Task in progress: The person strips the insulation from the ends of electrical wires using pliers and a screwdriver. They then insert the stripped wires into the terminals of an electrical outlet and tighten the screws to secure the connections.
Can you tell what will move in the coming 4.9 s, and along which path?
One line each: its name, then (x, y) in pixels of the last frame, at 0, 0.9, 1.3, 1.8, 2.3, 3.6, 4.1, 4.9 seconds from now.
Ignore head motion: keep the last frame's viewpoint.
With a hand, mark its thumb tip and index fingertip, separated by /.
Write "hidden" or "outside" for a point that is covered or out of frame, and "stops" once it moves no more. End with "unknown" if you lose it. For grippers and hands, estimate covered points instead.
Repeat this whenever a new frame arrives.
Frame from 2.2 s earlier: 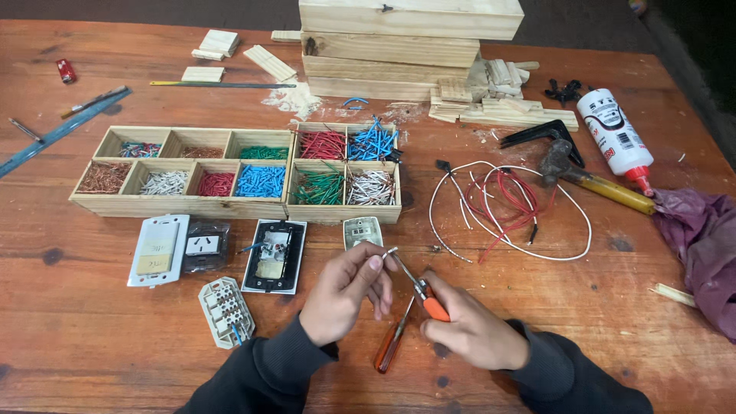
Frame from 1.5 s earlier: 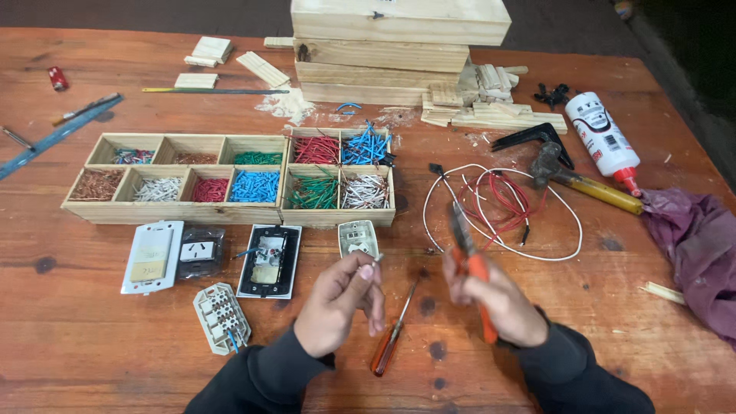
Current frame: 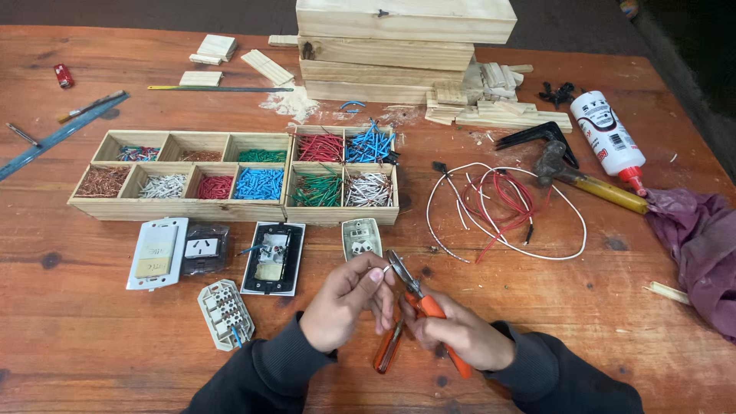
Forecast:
orange-handled cutting pliers: (427, 304) (457, 305) (468, 307) (455, 344) stops
short white wire: (385, 270) (364, 261) (373, 270) (374, 271) hidden hidden (381, 280) (379, 286)
left hand: (381, 270)/(391, 284) (365, 261)/(375, 267) (373, 271)/(383, 278) (370, 271)/(380, 279) (336, 261)/(354, 269) (338, 261)/(357, 259) (378, 285)/(383, 286) (372, 283)/(382, 303)
right hand: (415, 330)/(412, 324) (450, 322)/(446, 283) (440, 323)/(451, 279) (453, 263)/(458, 261) (436, 268)/(437, 260) (395, 255)/(382, 238) (390, 279)/(386, 276) (390, 284)/(385, 286)

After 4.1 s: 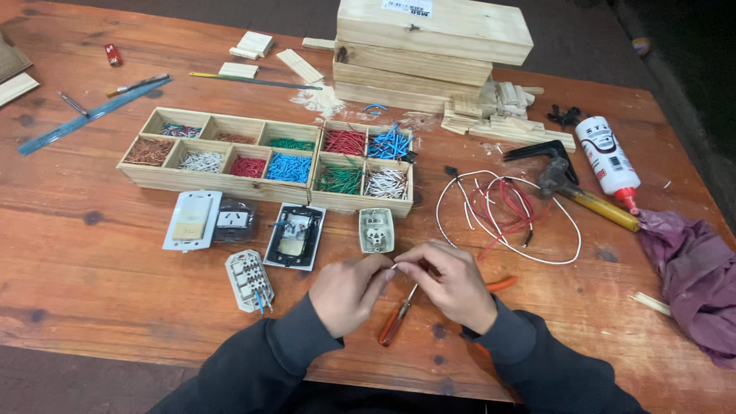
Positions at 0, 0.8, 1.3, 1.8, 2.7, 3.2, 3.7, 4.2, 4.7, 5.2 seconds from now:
short white wire: (392, 267) (390, 273) (395, 273) (393, 279) (394, 283) (395, 278) (399, 290) (393, 270) stops
left hand: (389, 272)/(393, 273) (383, 271)/(392, 290) (386, 275)/(389, 278) (388, 277)/(395, 296) (387, 278)/(391, 298) (386, 276)/(390, 291) (395, 282)/(395, 302) (389, 275)/(393, 280) (391, 266)/(394, 260) (387, 262)/(389, 262)
right hand: (401, 266)/(397, 263) (401, 271)/(396, 273) (403, 271)/(403, 276) (402, 278)/(400, 281) (405, 282)/(401, 287) (401, 280)/(397, 268) (406, 288)/(405, 290) (402, 275)/(400, 264) (396, 277)/(391, 271) (403, 278)/(399, 275)

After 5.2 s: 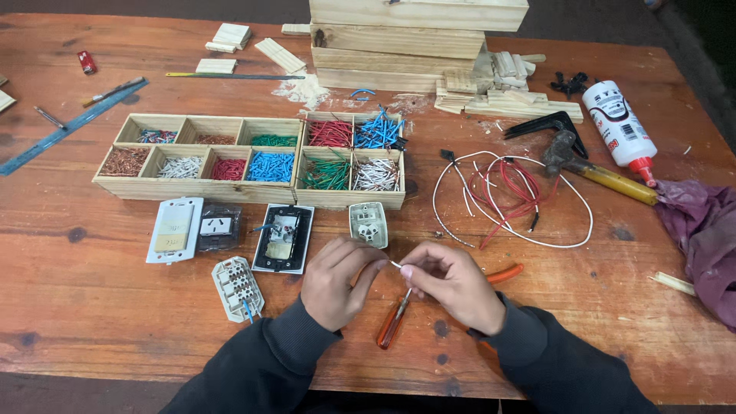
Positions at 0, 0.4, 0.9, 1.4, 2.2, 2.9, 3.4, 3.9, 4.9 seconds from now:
short white wire: (398, 266) (400, 264) (396, 273) (406, 253) (411, 249) (424, 258) (421, 260) (420, 261) (413, 261)
off-white outlet box: (368, 224) (368, 224) (368, 224) (368, 224) (381, 239) (402, 271) stops
left hand: (386, 259)/(388, 259) (386, 263)/(388, 262) (385, 275)/(385, 275) (391, 272)/(370, 219) (385, 270)/(367, 210) (410, 296)/(398, 242) (407, 300)/(394, 242) stops
right hand: (403, 274)/(399, 272) (406, 265)/(404, 258) (406, 273)/(396, 271) (413, 256)/(409, 250) (416, 249)/(411, 243) (420, 259)/(420, 255) (420, 263)/(420, 256) (418, 264)/(419, 259) (411, 272)/(413, 266)

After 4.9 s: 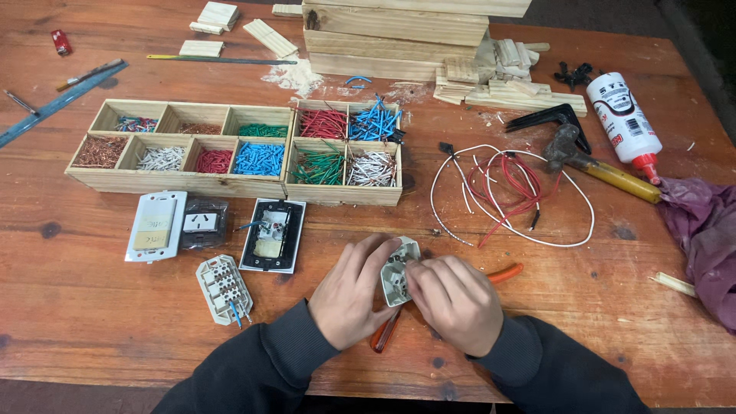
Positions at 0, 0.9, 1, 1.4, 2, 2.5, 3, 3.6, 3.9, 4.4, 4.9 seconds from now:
short white wire: (409, 261) (406, 262) (406, 262) (404, 263) (405, 265) (402, 264) (402, 261) (409, 255) (412, 250) (413, 246) (388, 228)
off-white outlet box: (398, 273) (397, 272) (398, 272) (398, 272) (395, 271) (395, 271) (395, 271) (401, 278) (404, 280) (405, 281) (385, 252)
left hand: (398, 302)/(396, 242) (399, 301)/(394, 243) (401, 301)/(395, 244) (400, 301)/(394, 242) (399, 302)/(389, 239) (404, 298)/(389, 239) (404, 298)/(389, 240) (406, 301)/(398, 245) (406, 307)/(403, 245) (409, 309)/(406, 248) (400, 288)/(375, 221)
right hand: (408, 273)/(410, 266) (408, 263)/(412, 265) (408, 266)/(411, 264) (403, 262)/(415, 273) (402, 268)/(408, 260) (403, 270)/(405, 265) (407, 264)/(411, 266) (410, 258)/(410, 254) (405, 258)/(410, 238) (405, 256)/(407, 244) (410, 244)/(410, 220)

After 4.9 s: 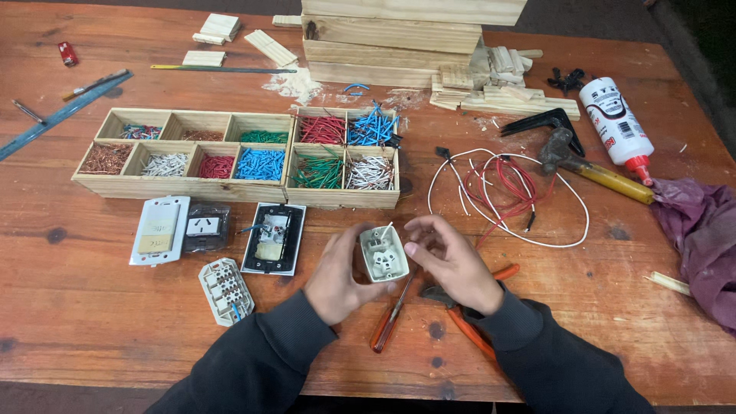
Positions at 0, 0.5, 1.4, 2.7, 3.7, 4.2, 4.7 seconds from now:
short blue wire: hidden hidden hidden (359, 120) (389, 255) (391, 262) (393, 267)
left hand: (398, 289)/(373, 224) (387, 287)/(373, 222) (383, 259)/(366, 221) (372, 250)/(362, 221) (374, 258)/(378, 256) (392, 265)/(391, 259) (384, 263)/(379, 266)
right hand: (408, 246)/(407, 223) (401, 267)/(394, 239) (393, 170)/(391, 167) (359, 110)/(356, 108) (412, 258)/(410, 249) (406, 263)/(406, 262) (402, 271)/(404, 269)

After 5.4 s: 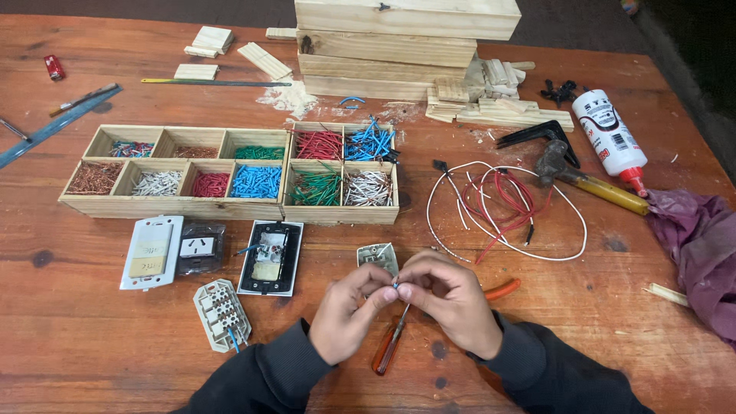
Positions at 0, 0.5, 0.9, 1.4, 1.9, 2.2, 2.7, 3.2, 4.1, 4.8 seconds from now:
short white wire: (384, 248) (385, 249) (389, 253) stops
off-white outlet box: (377, 259) (378, 272) stops
short blue wire: (394, 284) (423, 260) (385, 266) (384, 267) hidden hidden hidden hidden hidden hidden
left hand: (395, 290)/(392, 290) (390, 310)/(360, 237) (382, 303)/(374, 245) (390, 307)/(376, 249) (389, 307)/(375, 248) (388, 308)/(375, 247) (383, 302)/(371, 248) (386, 303)/(372, 248) (390, 306)/(374, 250) (386, 302)/(370, 248)
right hand: (400, 288)/(398, 284) (421, 266)/(415, 258) (394, 271)/(390, 262) (394, 273)/(393, 267) (390, 275)/(390, 270) (391, 275)/(393, 273) (385, 276)/(390, 276) (383, 275)/(396, 282) (386, 274)/(390, 279) (391, 276)/(392, 284)

